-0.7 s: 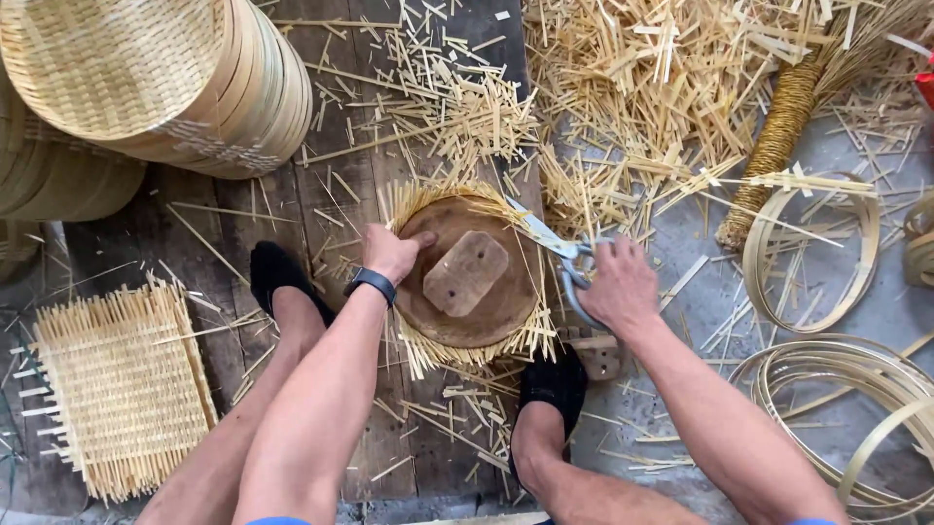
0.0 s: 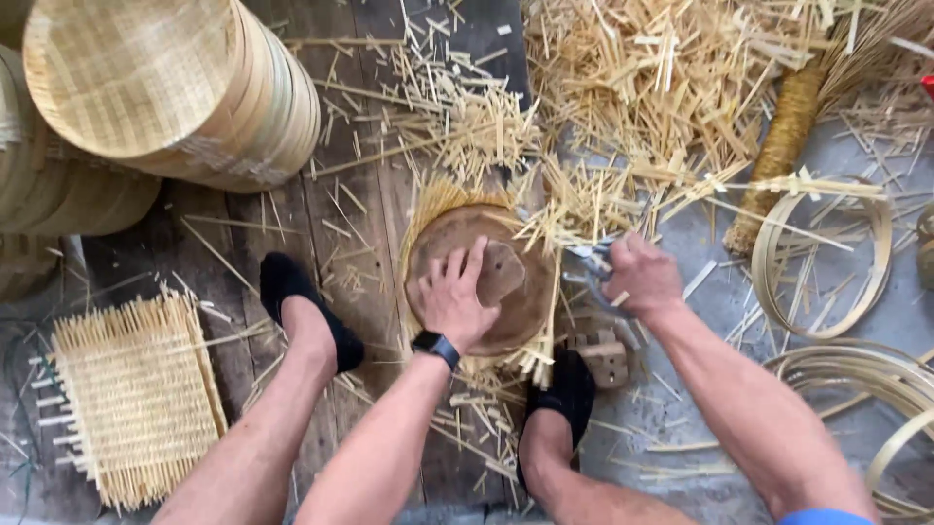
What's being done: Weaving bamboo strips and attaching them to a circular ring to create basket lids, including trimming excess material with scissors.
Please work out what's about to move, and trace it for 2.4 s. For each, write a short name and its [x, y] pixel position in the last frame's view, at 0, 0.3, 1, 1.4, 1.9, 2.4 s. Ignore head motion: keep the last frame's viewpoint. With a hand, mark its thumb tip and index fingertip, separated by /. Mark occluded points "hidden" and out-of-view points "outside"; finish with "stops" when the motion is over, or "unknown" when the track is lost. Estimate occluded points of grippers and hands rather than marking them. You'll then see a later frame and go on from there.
large metal scissors: [593, 255] [585, 227] [560, 227] [562, 237] [562, 240] [576, 261]
left hand: [494, 310]/[477, 231] [485, 308]/[488, 237] [521, 306]/[501, 255] [506, 326]/[507, 274] [490, 342]/[511, 285] [500, 328]/[490, 243]
right hand: [604, 268]/[624, 253] [596, 268]/[623, 230] [577, 255]/[597, 230] [579, 248]/[611, 235] [572, 259]/[601, 239] [560, 278]/[570, 285]

